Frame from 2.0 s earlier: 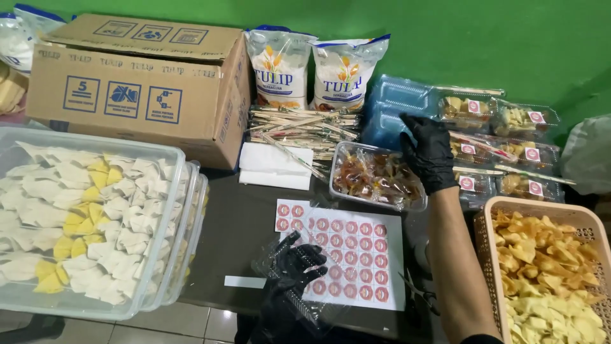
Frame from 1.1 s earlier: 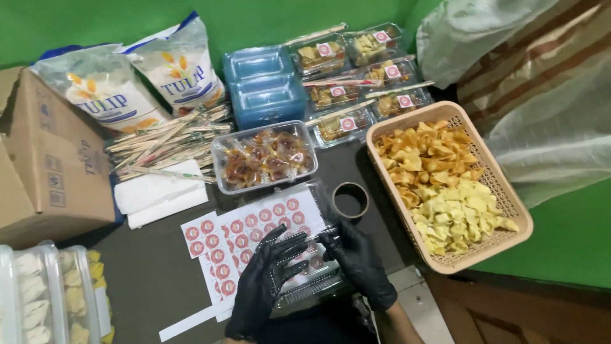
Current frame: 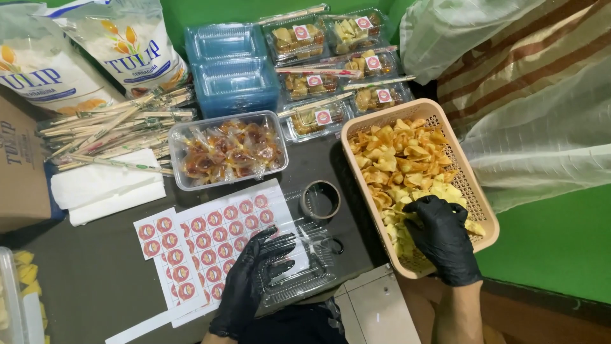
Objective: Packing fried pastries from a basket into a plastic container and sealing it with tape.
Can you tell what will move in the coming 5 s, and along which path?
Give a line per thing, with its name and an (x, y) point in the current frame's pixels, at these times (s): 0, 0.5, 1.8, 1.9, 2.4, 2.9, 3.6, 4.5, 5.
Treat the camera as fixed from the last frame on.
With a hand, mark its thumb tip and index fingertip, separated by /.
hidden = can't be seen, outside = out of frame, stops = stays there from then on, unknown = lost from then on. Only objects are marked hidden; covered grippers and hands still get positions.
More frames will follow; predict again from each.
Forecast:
clear plastic clamshell container: (296, 256) (310, 216) (318, 224) stops
pale yellow folded pastry: hidden (412, 225) (290, 250) (289, 248) stops
pale yellow folded pastry: hidden hidden hidden hidden hidden hidden (404, 202) (358, 226) (340, 237)
left hand: (252, 242)/(277, 229) (275, 236)/(276, 207) (284, 215)/(306, 208) (282, 214)/(300, 203) (277, 212)/(286, 223) (278, 212)/(288, 234) (277, 211)/(288, 239) (276, 216)/(290, 208) (280, 218)/(299, 210)
right hand: (408, 221)/(405, 212) (407, 224)/(408, 215) (301, 252)/(290, 232) (304, 254)/(296, 234) (404, 215)/(407, 200) (401, 210)/(399, 194) (398, 205)/(406, 195) (364, 222)/(349, 207) (334, 241)/(334, 233)

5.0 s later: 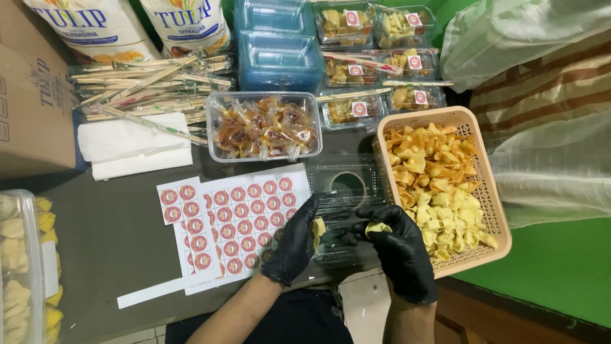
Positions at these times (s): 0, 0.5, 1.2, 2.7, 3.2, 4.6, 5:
pale yellow folded pastry: (378, 228) (369, 224) (369, 226) (321, 221) stops
left hand: (312, 202)/(329, 197) (311, 199)/(323, 193) (309, 199)/(318, 191) (303, 182)/(315, 203) (302, 189)/(314, 200) (306, 194)/(314, 196) (306, 194)/(315, 197)
right hand: (371, 231)/(372, 223) (365, 227)/(353, 211) (355, 228)/(354, 209) (428, 207)/(431, 194) (421, 207)/(423, 197) (433, 202)/(439, 197) (436, 202)/(441, 197)

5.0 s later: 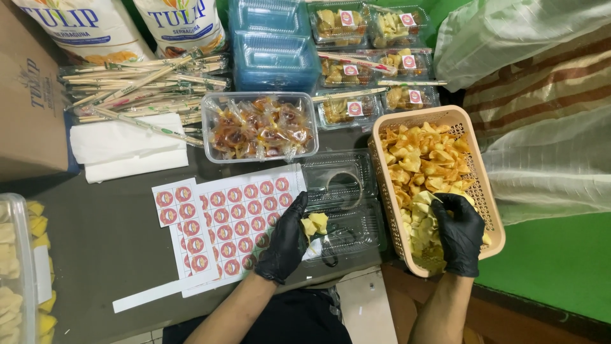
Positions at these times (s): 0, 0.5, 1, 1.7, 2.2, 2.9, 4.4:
pale yellow folded pastry: hidden hidden (412, 202) (362, 214) (330, 218) (335, 218) (336, 213)
left hand: (302, 194)/(311, 196) (300, 197)/(310, 198) (301, 195)/(309, 196) (301, 198)/(307, 191) (298, 199)/(308, 190) (297, 204)/(304, 193) (299, 211)/(298, 191)
right hand: (430, 200)/(436, 195) (422, 215)/(419, 196) (412, 209)/(410, 197) (377, 217)/(378, 200) (345, 221)/(340, 206) (344, 227)/(351, 210) (440, 223)/(447, 205)

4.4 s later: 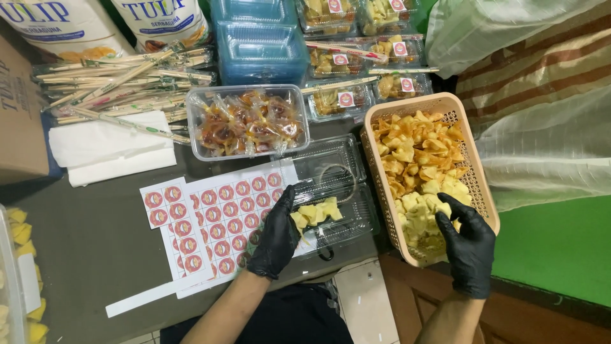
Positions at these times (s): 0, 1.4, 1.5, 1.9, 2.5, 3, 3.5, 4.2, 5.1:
clear plastic clamshell container: (329, 195) (333, 197) (333, 197) (333, 197) (333, 196) (331, 196) (330, 195) (330, 193) (331, 179)
pale yellow folded pastry: (299, 221) (302, 222) (301, 222) (302, 221) (302, 220) (301, 220) (300, 220) (299, 218) (298, 199)
pale yellow folded pastry: (310, 214) (313, 215) (313, 215) (313, 215) (313, 214) (311, 214) (310, 213) (309, 212) (309, 192)
pale yellow folded pastry: (329, 208) (332, 210) (332, 210) (332, 210) (331, 209) (330, 208) (328, 207) (327, 205) (329, 188)
pale yellow folded pastry: hidden (397, 202) (392, 201) (391, 203) (392, 207) (368, 216) (309, 234) (307, 234) (313, 211)
left hand: (292, 207)/(290, 187) (284, 193)/(293, 192) (286, 195)/(295, 193) (287, 193)/(297, 192) (286, 192)/(295, 191) (290, 196)/(294, 186) (288, 196)/(293, 187) (286, 197)/(290, 188) (286, 160)/(305, 170)
right hand: (435, 214)/(441, 196) (389, 211)/(394, 186) (386, 211)/(393, 189) (387, 205)/(393, 190) (396, 201)/(392, 191) (371, 218)/(371, 202) (313, 243)/(311, 232) (317, 234)/(318, 220) (408, 215)/(414, 196)

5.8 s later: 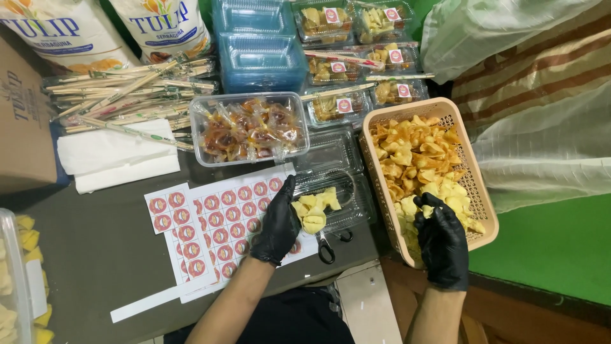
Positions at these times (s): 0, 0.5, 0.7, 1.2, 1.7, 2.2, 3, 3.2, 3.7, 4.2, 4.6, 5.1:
pale yellow folded pastry: (427, 210) (427, 205) (423, 209) (412, 209) (340, 216) (323, 219) stops
pale yellow folded pastry: hidden hidden hidden hidden hidden hidden hidden hidden (424, 221) (404, 224) (332, 217) (337, 216)
left hand: (285, 176)/(300, 184) (288, 179)/(301, 184) (288, 178)/(303, 186) (291, 181)/(301, 182) (296, 184)/(315, 182) (292, 197)/(289, 176) (285, 187)/(293, 177) (285, 188)/(292, 178) (286, 189)/(293, 178) (288, 184)/(301, 178) (294, 199)/(293, 182) (288, 196)/(291, 182)
right hand: (436, 207)/(429, 196) (423, 206)/(430, 198) (418, 208)/(425, 197) (417, 209)/(421, 202) (340, 225)/(344, 218) (336, 234)/(334, 220) (411, 230)/(413, 210) (412, 229)/(414, 215) (431, 220)/(436, 218) (415, 217)/(415, 212) (337, 227)/(340, 213) (352, 225)/(353, 214)

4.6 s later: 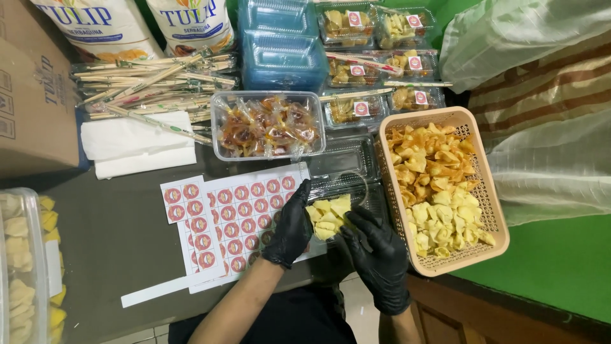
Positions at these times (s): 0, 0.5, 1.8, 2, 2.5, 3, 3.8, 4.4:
clear plastic clamshell container: (344, 192) (343, 192) (236, 235) stops
small brown sauce packet: hidden hidden hidden hidden hidden (254, 131) (265, 243) (267, 236)
left hand: (306, 199)/(306, 182) (301, 195)/(304, 182) (213, 207)/(194, 193) (214, 202)/(195, 187) (209, 201)/(193, 188) (208, 199)/(193, 188) (208, 206)/(196, 192) (215, 207)/(199, 193)
right hand: (351, 229)/(355, 215) (366, 228)/(369, 216) (250, 165)/(239, 152) (253, 153)/(239, 139) (250, 143)/(236, 126) (251, 140)/(243, 126) (271, 241)/(263, 236) (274, 239)/(266, 232)

